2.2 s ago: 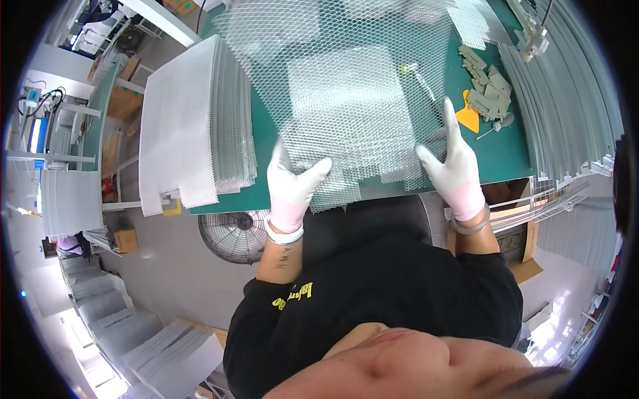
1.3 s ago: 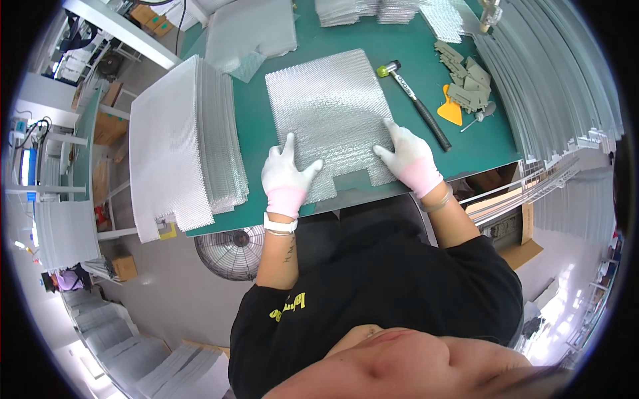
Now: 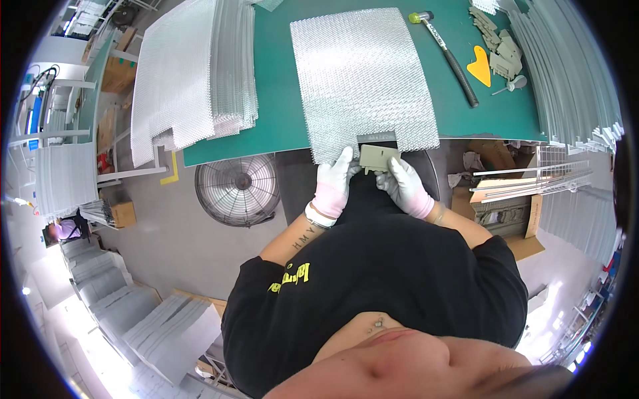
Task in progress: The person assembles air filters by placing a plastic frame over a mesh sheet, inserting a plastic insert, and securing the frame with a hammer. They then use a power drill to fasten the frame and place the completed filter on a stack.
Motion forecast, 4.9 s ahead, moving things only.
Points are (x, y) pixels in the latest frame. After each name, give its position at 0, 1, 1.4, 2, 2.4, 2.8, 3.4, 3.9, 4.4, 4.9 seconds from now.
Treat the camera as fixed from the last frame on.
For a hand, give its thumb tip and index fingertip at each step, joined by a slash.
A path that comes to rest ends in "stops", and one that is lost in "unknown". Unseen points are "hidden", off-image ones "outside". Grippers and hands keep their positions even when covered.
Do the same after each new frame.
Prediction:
notched silver mesh sheets: (363, 82) (364, 84) (362, 83) (358, 83) (361, 84) (367, 80) (378, 107) (374, 65) (366, 63) (366, 63)
grey-green plastic insert: (379, 158) (380, 160) (379, 159) (376, 164) (374, 157) (379, 155) (419, 168) (389, 118) (381, 113) (381, 113)
left hand: (346, 150)/(356, 151) (350, 153)/(357, 155) (351, 151)/(359, 156) (368, 159)/(376, 161) (363, 160)/(374, 154) (380, 144)/(385, 125) (408, 155)/(415, 121) (383, 103)/(399, 74) (393, 205)/(406, 191) (395, 196)/(399, 183)
right hand: (392, 159)/(378, 162) (388, 159)/(381, 166) (386, 158)/(381, 164) (402, 142)/(391, 149) (399, 148)/(392, 157) (387, 154)/(374, 159) (426, 152)/(416, 158) (443, 152)/(450, 146) (491, 158)/(488, 158) (489, 148)/(487, 145)

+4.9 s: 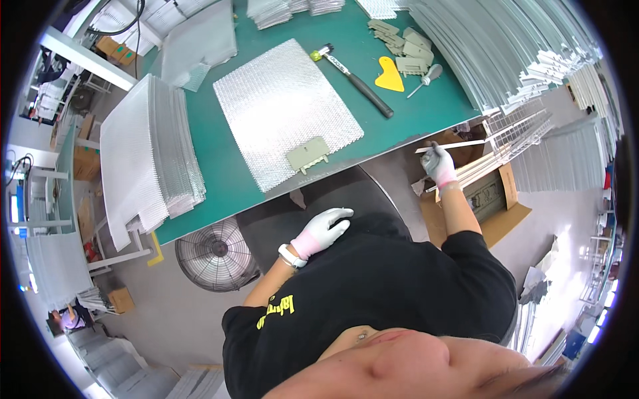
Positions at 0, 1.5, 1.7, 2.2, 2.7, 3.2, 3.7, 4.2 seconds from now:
notched silver mesh sheets: (286, 112) (286, 112) (286, 112) (286, 112) (261, 101) (265, 101) (271, 94) (264, 114)
grey-green plastic insert: (308, 154) (308, 154) (308, 154) (308, 154) (278, 148) (279, 142) (280, 138) (283, 156)
foldable silver frame strip: (459, 145) (286, 273) (350, 207) (377, 171) (358, 149) (369, 165) (364, 165) (374, 168)
left hand: (349, 225)/(351, 211) (209, 258)/(243, 251) (227, 206)/(248, 205) (334, 175)/(346, 171) (322, 126)/(327, 118) (322, 116)/(325, 112) (325, 114)/(327, 108) (329, 135)/(337, 124)
right hand: (435, 144)/(432, 143) (508, 37)/(473, 25) (368, 39)/(352, 47) (353, 109)/(348, 115) (359, 150)/(351, 125) (363, 151)/(353, 127) (358, 161)/(356, 132) (330, 113)/(324, 104)

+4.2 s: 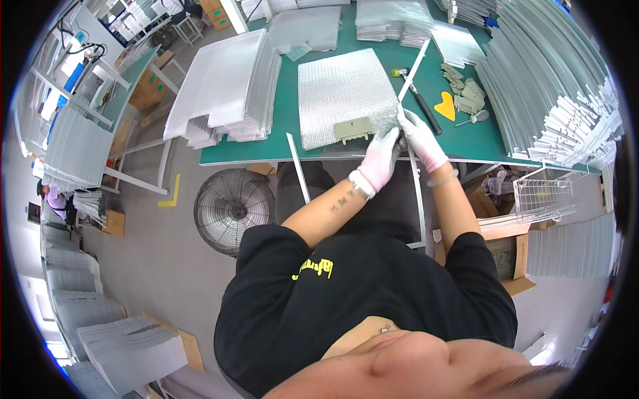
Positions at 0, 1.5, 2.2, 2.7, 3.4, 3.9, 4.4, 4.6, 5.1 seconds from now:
notched silver mesh sheets: (348, 97) (352, 65) outside outside (357, 50) (356, 56) (372, 140) (373, 150) (370, 117)
grey-green plastic insert: (352, 129) (359, 142) (368, 36) (366, 44) (359, 67) (351, 46) (350, 86) (351, 90) (356, 89)
foldable silver frame strip: (415, 175) (428, 172) (430, 113) (422, 114) (421, 100) (419, 84) (432, 138) (435, 142) (431, 136)
left hand: (393, 129)/(401, 124) (301, 154)/(278, 122) (279, 58)/(277, 39) (299, 72)/(294, 55) (296, 77)/(291, 62) (289, 82)/(281, 62) (327, 173)/(346, 154) (328, 166)/(341, 150) (340, 136)/(354, 129)
right hand: (398, 116)/(394, 111) (429, 141)/(429, 118) (436, 54)/(447, 69) (427, 69)/(428, 55) (429, 72)/(427, 58) (447, 63)/(441, 53) (475, 179)/(475, 178) (475, 178)/(475, 178) (478, 183)/(473, 183)

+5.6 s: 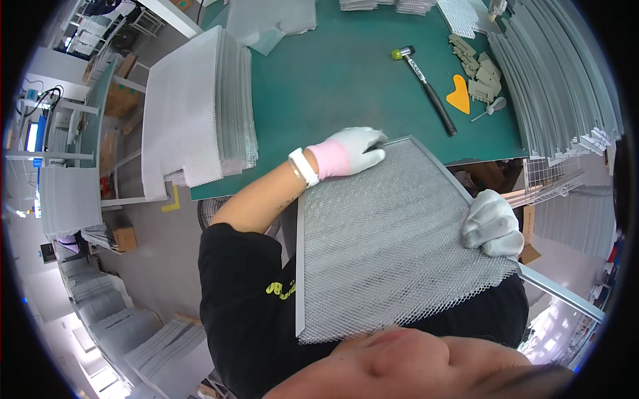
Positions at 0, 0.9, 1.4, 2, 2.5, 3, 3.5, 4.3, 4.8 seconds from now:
notched silver mesh sheets: (389, 234) (384, 141) (373, 126) (351, 161) (336, 153) (330, 143) (321, 149) (327, 149) (331, 158)
grey-green plastic insert: hidden hidden (370, 172) (356, 192) (340, 196) (330, 194) (321, 197) (328, 194) (335, 186)
foldable silver frame strip: (451, 178) (473, 130) (475, 122) (445, 170) (432, 173) (430, 168) (419, 172) (424, 169) (417, 172)
left hand: (382, 152)/(382, 141) (272, 177)/(266, 161) (262, 131)/(254, 119) (273, 142)/(242, 122) (263, 116)/(190, 124) (276, 124)/(198, 93) (260, 116)/(216, 86) (249, 116)/(208, 106) (262, 119)/(220, 111)
right hand: (496, 257)/(486, 249) (496, 107)/(562, 64) (505, 83)/(481, 33) (425, 119)/(408, 106) (392, 108)/(309, 108) (392, 83)/(309, 81) (399, 92)/(315, 85) (386, 99)/(324, 86) (315, 120)/(312, 92)

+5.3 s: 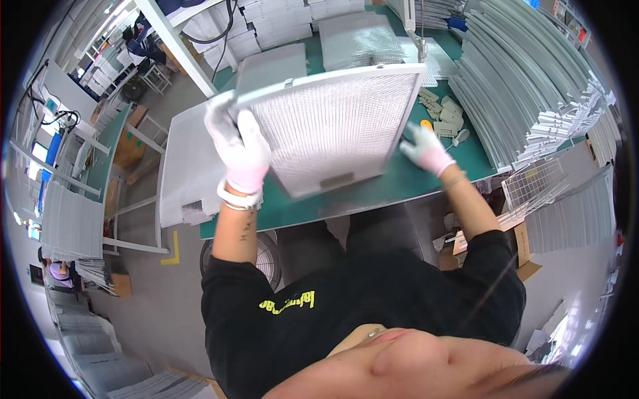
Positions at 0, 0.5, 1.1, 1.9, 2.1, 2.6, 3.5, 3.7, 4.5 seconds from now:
notched silver mesh sheets: (329, 130) (316, 131) (313, 132) (312, 130) (313, 129) (311, 130) (316, 129) (313, 125) (314, 124)
grey-green plastic insert: (336, 181) hidden hidden (261, 138) (262, 138) (261, 139) (264, 135) (263, 132) (271, 123)
foldable silver frame strip: (406, 115) (303, 116) (305, 116) (312, 101) (310, 100) (310, 102) (318, 110) (314, 100) (301, 94)
hammer with yellow-green tip: (406, 141) (447, 145) (424, 162) (472, 123) (502, 86) (488, 98) (419, 151) stops
power drill with metal guide: (419, 20) (419, 20) (419, 20) (419, 20) (419, 20) (419, 20) (414, 31) (411, 18) (399, 42)
left hand: (242, 119)/(228, 98) (401, 127)/(414, 117) (393, 126)/(389, 119) (411, 112)/(398, 108) (409, 109)/(400, 99) (410, 109)/(395, 77) (410, 120)/(398, 120) (408, 108)/(397, 112) (407, 112)/(405, 111)
right hand: (404, 139)/(407, 122) (438, 153)/(434, 148) (411, 174)/(404, 178) (478, 135)/(475, 106) (511, 102)/(514, 65) (491, 118)/(487, 82) outside outside outside

